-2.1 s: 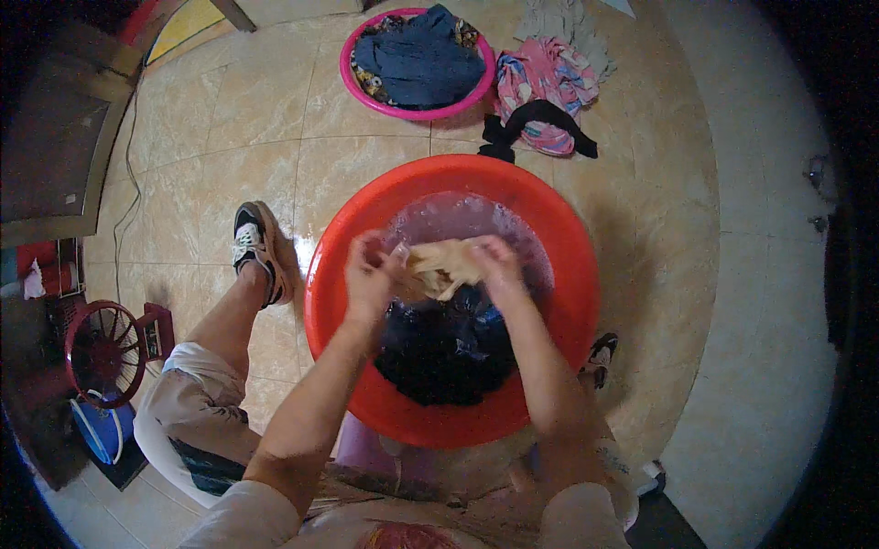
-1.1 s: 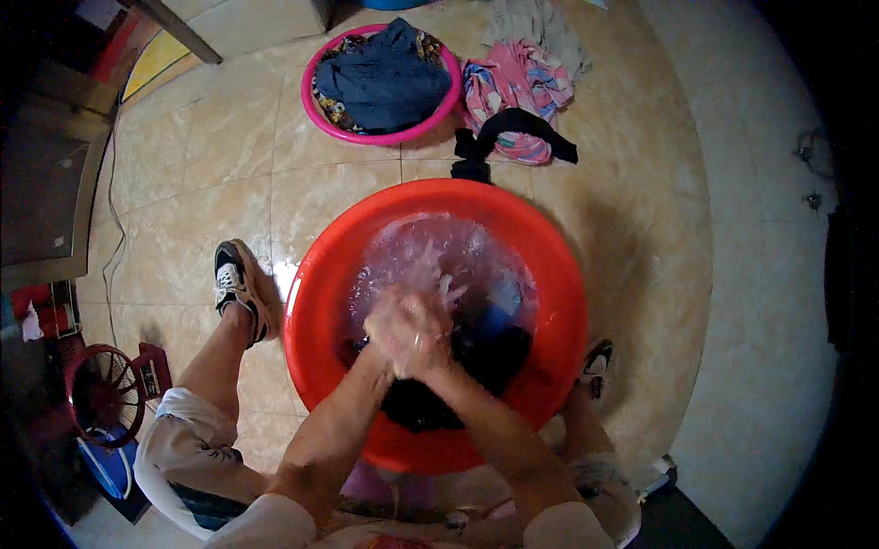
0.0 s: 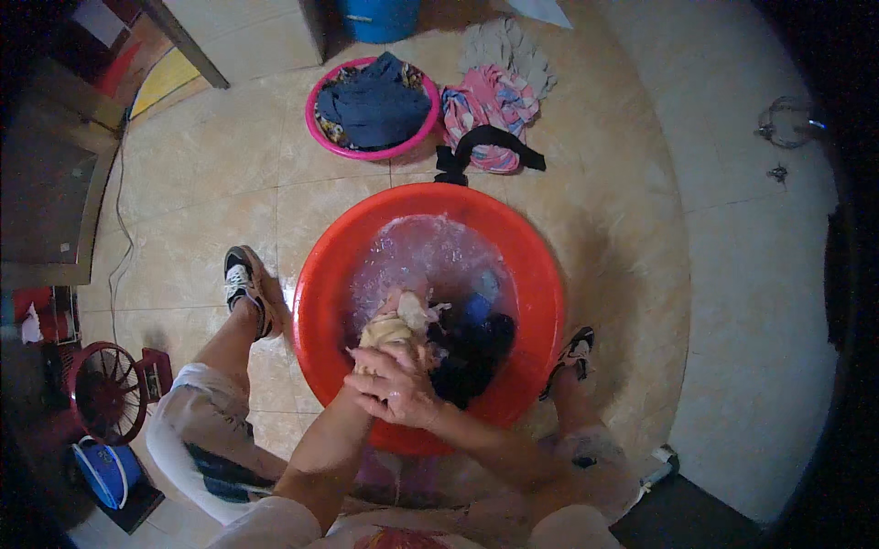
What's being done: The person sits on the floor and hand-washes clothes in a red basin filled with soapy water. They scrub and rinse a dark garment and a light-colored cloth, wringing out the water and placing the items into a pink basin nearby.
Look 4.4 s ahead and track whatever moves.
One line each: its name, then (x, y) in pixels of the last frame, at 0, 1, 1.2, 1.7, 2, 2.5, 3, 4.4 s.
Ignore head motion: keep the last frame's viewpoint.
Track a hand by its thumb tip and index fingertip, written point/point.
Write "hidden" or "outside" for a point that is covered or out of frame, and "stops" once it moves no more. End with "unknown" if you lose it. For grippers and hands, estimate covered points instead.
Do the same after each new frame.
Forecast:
beige cloth: (394, 329) (427, 369) (424, 374) (413, 404) (399, 352) (405, 331) (411, 349) (370, 284)
left hand: (388, 288)/(410, 298) (353, 346)/(370, 336) (364, 359)/(378, 353) (414, 399)/(427, 388) (350, 332)/(369, 330) (373, 304)/(375, 304) (389, 290)/(406, 286) (357, 271)/(377, 261)
right hand: (362, 395)/(354, 380) (505, 361)/(502, 361) (498, 353)/(497, 353) (449, 375)/(437, 367) (460, 320)/(455, 327) (417, 285)/(420, 269) (386, 299)/(390, 302) (359, 333)/(362, 325)

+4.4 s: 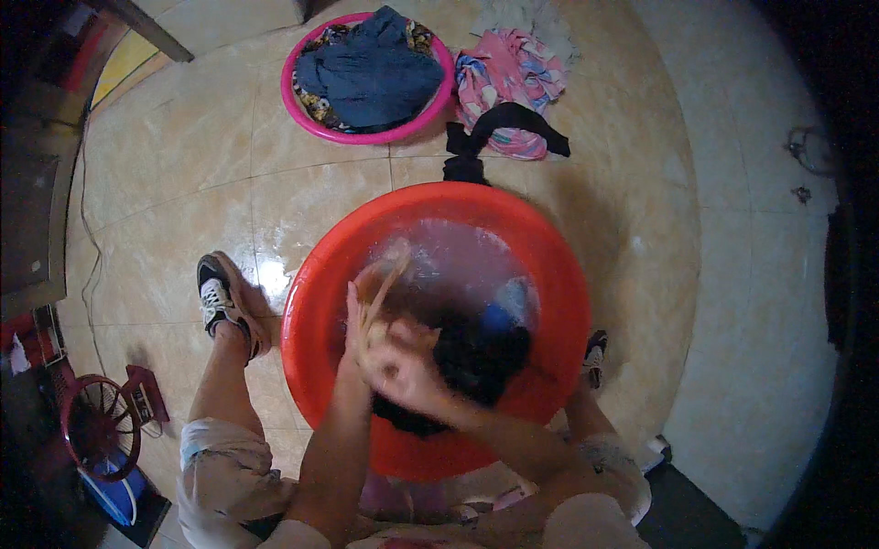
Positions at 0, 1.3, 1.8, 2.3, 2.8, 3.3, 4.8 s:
beige cloth: (382, 305) (388, 323) (401, 274) (388, 340) (419, 310) (406, 269) (380, 339)
left hand: (366, 288)/(388, 271) (373, 289)/(405, 283) (361, 296)/(358, 288) (360, 287)/(390, 276) (374, 291)/(390, 280) (356, 293)/(369, 280) (362, 293)/(395, 281)
right hand: (371, 366)/(374, 358) (376, 377)/(368, 360) (435, 287)/(439, 270) (396, 409)/(388, 395) (438, 261)/(440, 262) (433, 298)/(435, 288) (380, 385)/(382, 376)

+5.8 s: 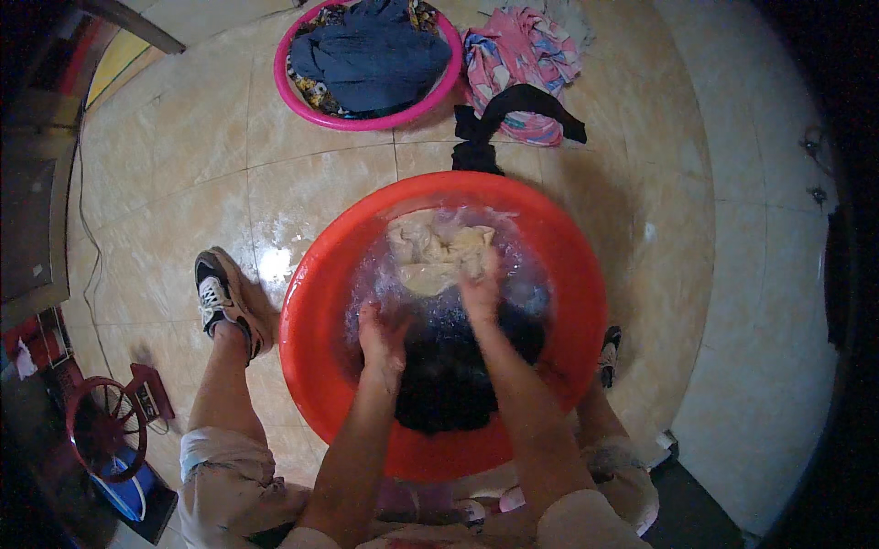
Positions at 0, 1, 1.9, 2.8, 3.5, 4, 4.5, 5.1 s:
beige cloth: (437, 253) (430, 308) (405, 317) (391, 320) (431, 287) (417, 337) (476, 440) (469, 525)
left hand: (368, 303)/(375, 296) (383, 286)/(395, 276) (383, 289)/(405, 276) (367, 293)/(390, 274) (361, 296)/(366, 284) (410, 329)/(434, 328) (489, 467)/(493, 445) (448, 537)/(495, 514)
right hand: (460, 275)/(484, 251) (449, 270)/(451, 266) (378, 364)/(382, 350) (393, 378)/(391, 373) (467, 254)/(480, 246) (425, 382)/(412, 354) (482, 410)/(474, 395) (514, 508)/(496, 494)

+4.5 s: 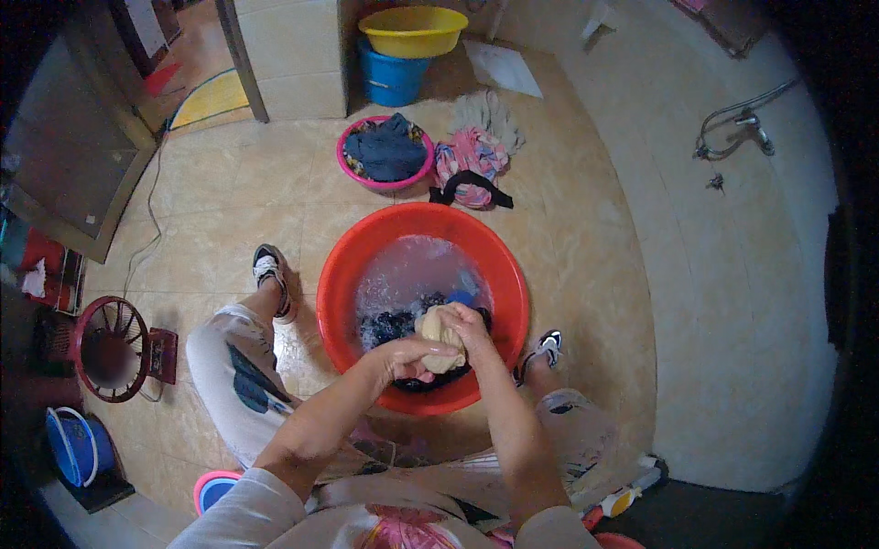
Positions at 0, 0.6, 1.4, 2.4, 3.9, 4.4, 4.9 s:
beige cloth: (439, 338) (442, 352) (454, 349) hidden (314, 265) (335, 289) (348, 319)
left hand: (449, 344)/(452, 346) (421, 347)/(453, 340) (438, 334)/(465, 355) (422, 360)/(415, 341) (323, 286)/(312, 271) (347, 309)/(341, 300) (352, 337)/(346, 318)
right hand: (442, 311)/(437, 311) (460, 311)/(448, 310) (477, 293)/(436, 273) (405, 316)/(403, 325) (487, 527)/(483, 518) (405, 544)/(406, 534) (457, 531)/(455, 527)

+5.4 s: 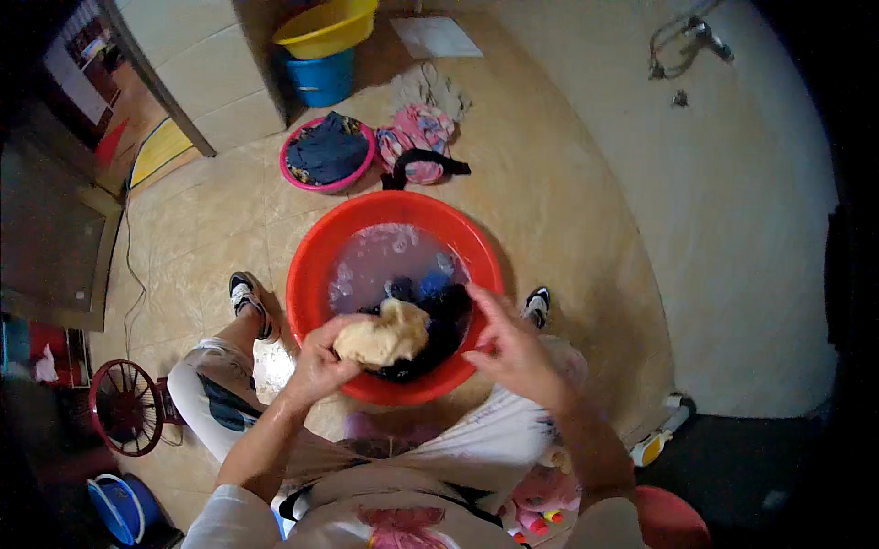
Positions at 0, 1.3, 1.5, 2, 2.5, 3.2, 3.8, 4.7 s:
beige cloth: (383, 336) (445, 181) stops
dark wet garment: (450, 302) (450, 302) (447, 302) (444, 283) (367, 299) (397, 287) (391, 296) (362, 317)
left hand: (355, 355)/(365, 319) (318, 333)/(320, 325) (310, 330)/(311, 324) (348, 329)/(351, 325) (350, 285)/(355, 283) (318, 309)/(324, 302) (370, 298)/(378, 292) (310, 290)/(347, 286)
right hand: (486, 357)/(490, 302) (440, 315)/(441, 301) (436, 317)/(438, 299) (462, 267)/(459, 261) (379, 297)/(380, 289) (467, 243)/(443, 243) (389, 288)/(381, 272) (404, 291)/(396, 289)

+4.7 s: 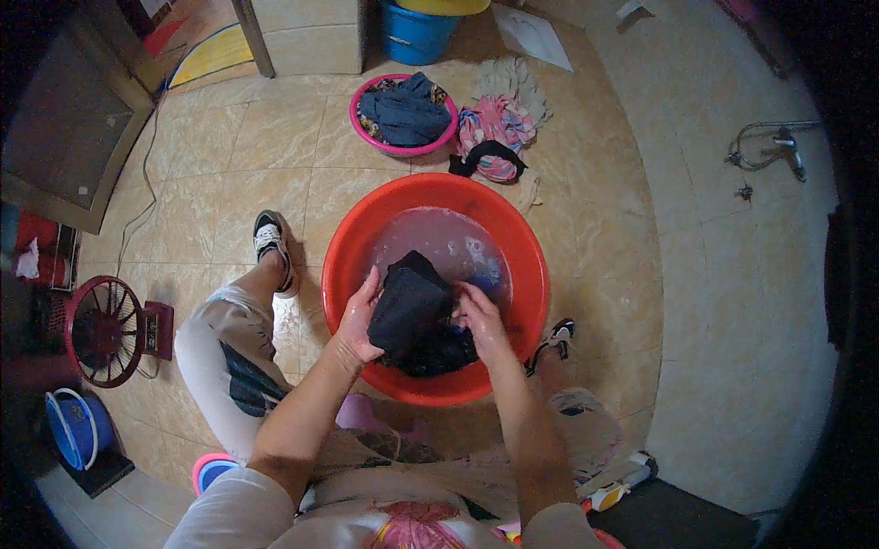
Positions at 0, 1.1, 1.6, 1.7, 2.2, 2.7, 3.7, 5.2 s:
dark wet garment: (409, 305) (427, 306) (416, 293) (437, 286) (499, 227) (435, 253) (414, 272) (411, 266)
left hand: (375, 267)/(419, 276) (402, 285)/(427, 290) (383, 283)/(389, 274) (385, 282)/(380, 272) (455, 280)/(451, 271) (475, 292)/(465, 277) (394, 241)/(424, 242) (396, 257)/(405, 252)
right hand: (464, 293)/(454, 287) (498, 278)/(507, 261) (480, 287)/(472, 281) (498, 279)/(502, 260) (533, 156)/(539, 128) (495, 248)/(501, 224) (396, 311)/(401, 301) (395, 262)/(400, 261)

